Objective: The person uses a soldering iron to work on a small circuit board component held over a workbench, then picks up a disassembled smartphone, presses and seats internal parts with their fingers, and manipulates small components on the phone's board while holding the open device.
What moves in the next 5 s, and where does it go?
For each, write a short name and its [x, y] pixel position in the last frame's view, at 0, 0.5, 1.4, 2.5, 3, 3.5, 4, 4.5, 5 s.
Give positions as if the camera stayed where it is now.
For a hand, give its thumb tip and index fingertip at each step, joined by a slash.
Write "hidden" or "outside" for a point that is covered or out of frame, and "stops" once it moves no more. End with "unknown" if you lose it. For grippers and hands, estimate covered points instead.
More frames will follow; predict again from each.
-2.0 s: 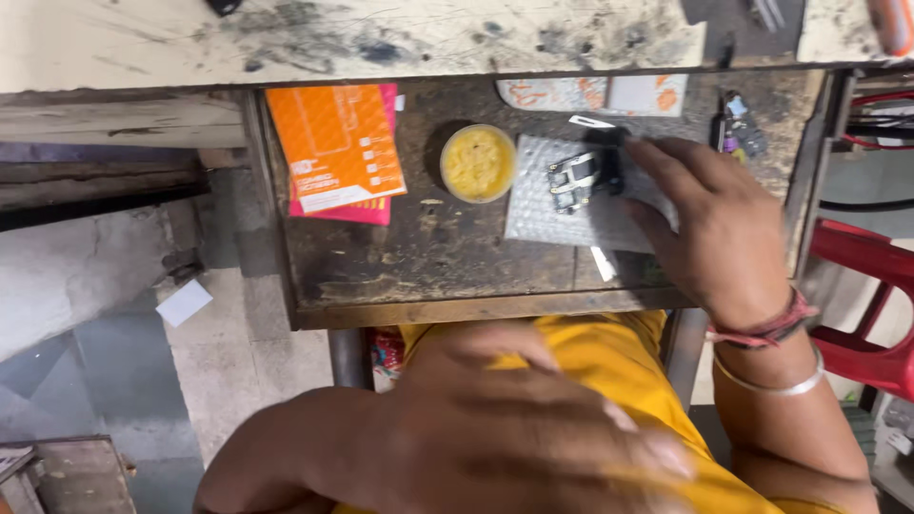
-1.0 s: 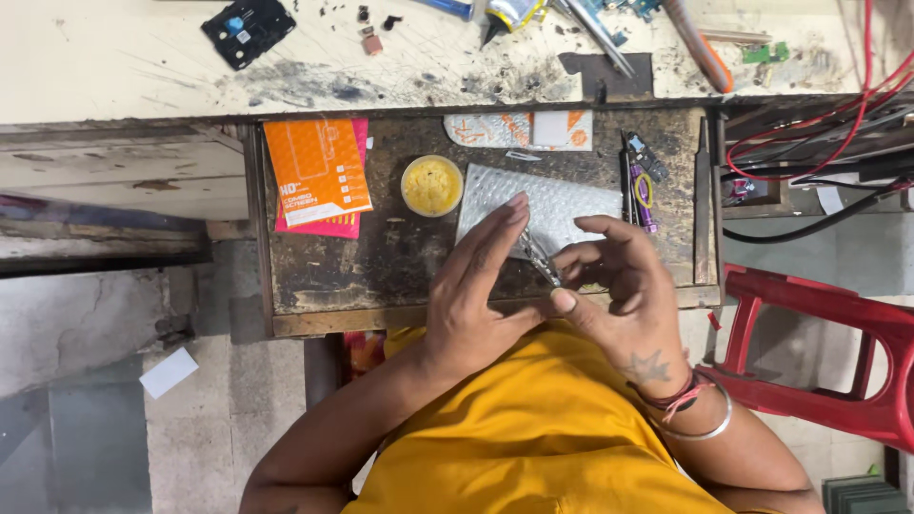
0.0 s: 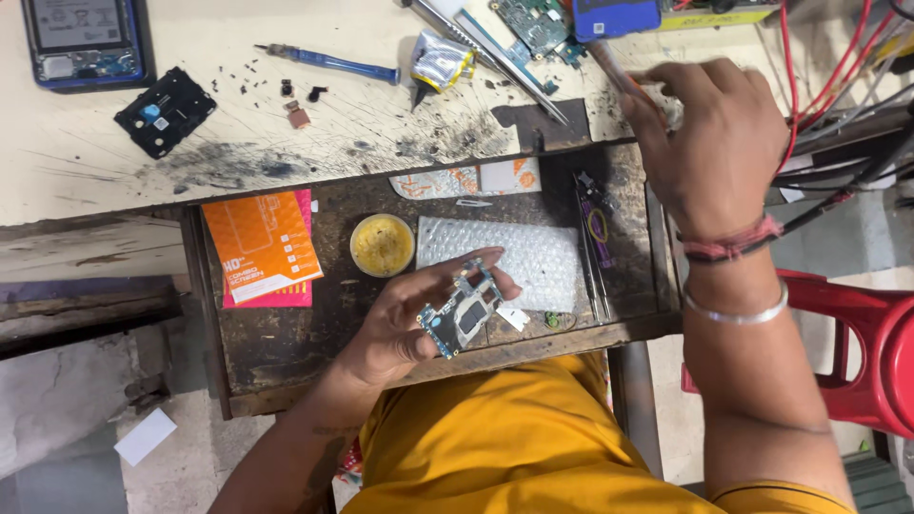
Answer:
small phone circuit board: [460, 308] [478, 264] [500, 281] [484, 296] [479, 293] [474, 279] [466, 283] [451, 272] [480, 294]
orange toothbrush: [617, 74] [598, 80] [617, 209] [570, 256] [568, 256] [529, 291] [556, 274] [520, 317] [599, 224]
left hand: [427, 348]/[490, 259] [422, 289]/[509, 222] [453, 271]/[527, 248] [452, 310]/[512, 261] [447, 315]/[502, 254] [448, 315]/[480, 237] [441, 317]/[473, 233] [428, 309]/[458, 223] [446, 319]/[498, 254]
right hand: [636, 108]/[660, 94] [625, 98]/[650, 88] [664, 250]/[671, 234] [609, 292]/[587, 265] [614, 293]/[597, 263] [563, 319]/[552, 291] [573, 317]/[568, 292] [541, 342]/[529, 319] [525, 297]/[532, 277]

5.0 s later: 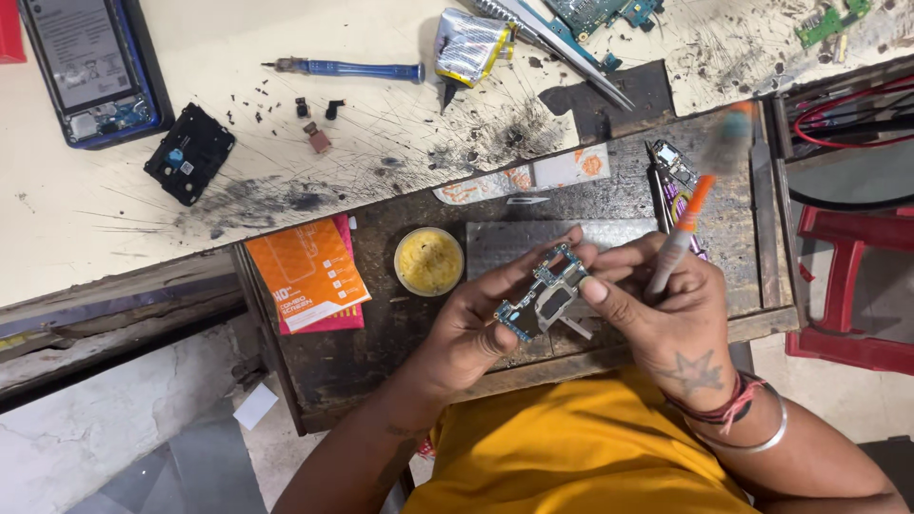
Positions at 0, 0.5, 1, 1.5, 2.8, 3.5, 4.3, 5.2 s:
small phone circuit board: [543, 293] [521, 262] [508, 273] [508, 281] [501, 289] [510, 280] [628, 264] [581, 242]
orange toothbrush: [688, 221] [542, 396] [624, 291] [600, 322] [611, 296] [733, 61] [721, 86] [721, 86]
open blue smartphone with battery: [91, 61] [91, 61] [91, 61] [91, 61] [91, 61] [91, 61] [91, 61] [119, 1]
left hand: [504, 341]/[560, 250] [536, 305]/[527, 207] [497, 333]/[530, 213] [501, 348]/[523, 222] [503, 358]/[526, 236] [496, 340]/[529, 223] [573, 316]/[570, 202] [191, 45]/[125, 54]
right hand: [595, 291]/[602, 266] [564, 316]/[567, 301] [638, 296]/[633, 262] [620, 326]/[610, 299] [632, 302]/[623, 270] [788, 115]/[778, 80] [638, 272]/[639, 252] [597, 249]/[604, 237]

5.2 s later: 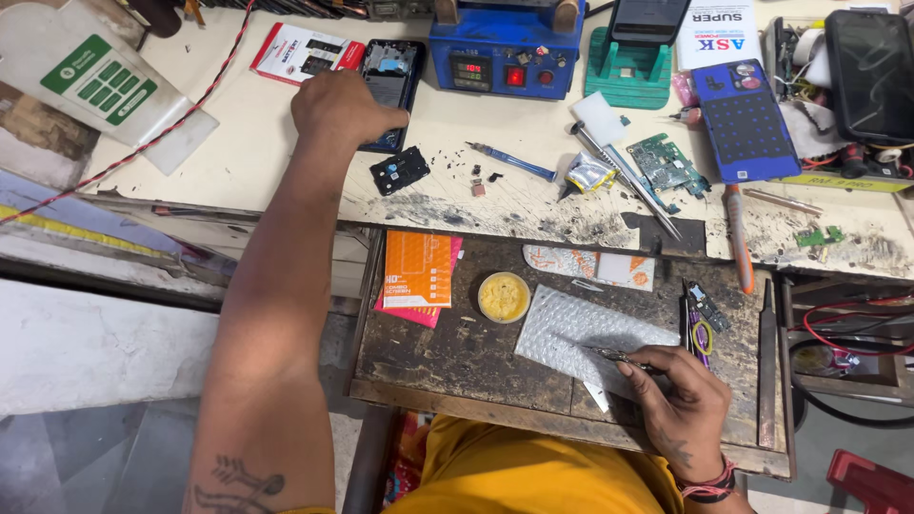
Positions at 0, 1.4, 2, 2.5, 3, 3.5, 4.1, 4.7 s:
small phone circuit board: [614, 356] [631, 349] [650, 331] [644, 345] [644, 349] [646, 366] [631, 385] [626, 405]
open blue smartphone with battery: [388, 89] [437, 203] [610, 367] [608, 369] [611, 368] [601, 372] [616, 411] [616, 420]
left hand: [402, 123]/[359, 114] [431, 224]/[432, 189] [589, 396]/[595, 366] [588, 402]/[593, 368] [589, 404]/[594, 371] [588, 404]/[593, 368] [601, 421]/[610, 417] [600, 433]/[607, 423]
right hand: [626, 366]/[634, 358] [650, 359]/[656, 346] [685, 349]/[692, 336] [675, 358]/[681, 343] [681, 363]/[683, 351] [686, 372]/[692, 350] [673, 388]/[678, 382] [666, 407]/[671, 396]

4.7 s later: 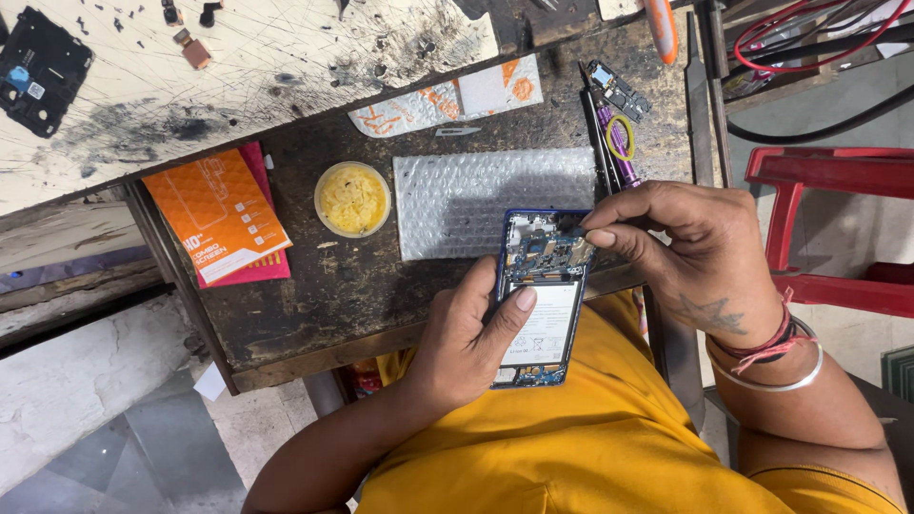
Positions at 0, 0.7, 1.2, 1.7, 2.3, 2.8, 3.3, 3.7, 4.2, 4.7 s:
left hand: [531, 294]/[537, 273] [532, 297]/[535, 276] [530, 297]/[536, 275] [525, 291]/[536, 271] [522, 289]/[535, 276] [517, 285]/[530, 280] [516, 278]/[525, 283] [516, 275]/[525, 257] [517, 274]/[523, 264] [520, 282]/[527, 260]
right hand: [593, 235]/[595, 221] [600, 235]/[601, 223] [609, 243]/[609, 231] [605, 227]/[610, 216] [594, 237]/[596, 226] [596, 239]/[581, 225] [597, 261]/[576, 233] [599, 278]/[571, 234] [588, 292]/[558, 242] [593, 308]/[551, 248]

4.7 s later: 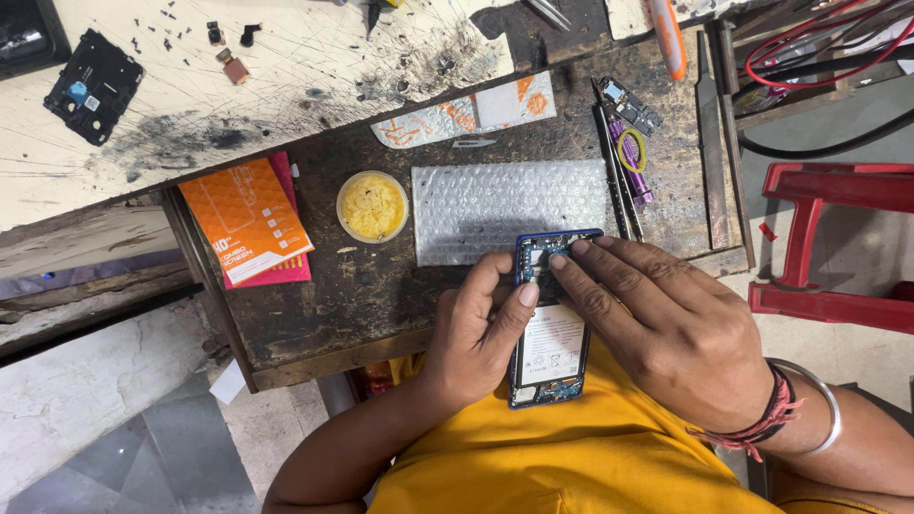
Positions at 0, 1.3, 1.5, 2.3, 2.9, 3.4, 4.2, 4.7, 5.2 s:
small phone circuit board: [553, 267] [547, 260] [547, 258] [543, 257] stops
left hand: [532, 290]/[539, 269] [533, 300]/[529, 258] [531, 301]/[527, 257] [529, 301]/[525, 260] [530, 301]/[526, 263] [528, 302]/[527, 260] [530, 297]/[533, 256] [529, 298]/[531, 252] [532, 298]/[541, 268]
right hand: [604, 317]/[563, 257] [585, 309]/[545, 245] [587, 309]/[544, 245] [588, 314]/[550, 250] [589, 316]/[552, 259] [581, 307]/[546, 251] [579, 301]/[541, 254] [567, 302]/[532, 255] [587, 288]/[558, 248]

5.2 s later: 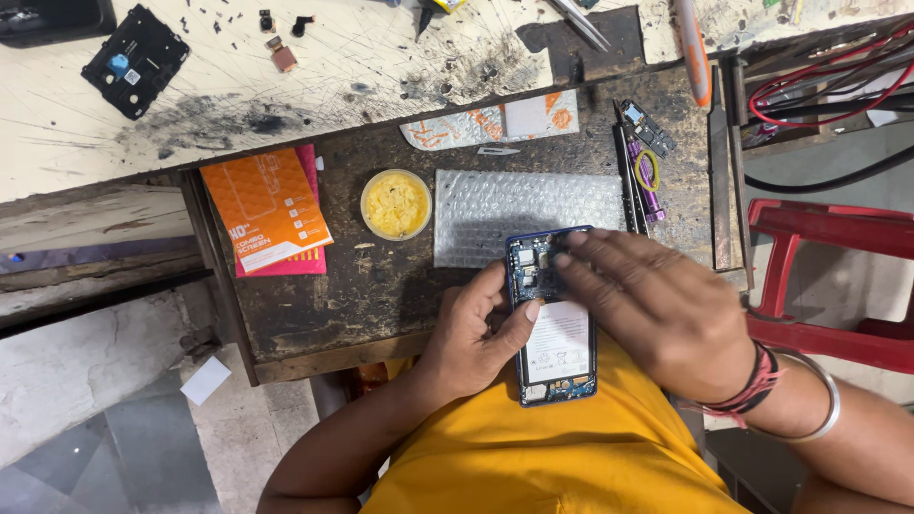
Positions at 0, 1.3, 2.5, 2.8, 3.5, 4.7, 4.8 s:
left hand: [538, 307]/[547, 278] [548, 306]/[551, 267] [553, 308]/[550, 263] [551, 308]/[550, 259] stops
right hand: [595, 299]/[571, 258] [581, 279]/[570, 239] [593, 318]/[555, 265] [587, 316]/[554, 259] [587, 311]/[553, 259] [579, 320]/[544, 267] [577, 320]/[542, 266]

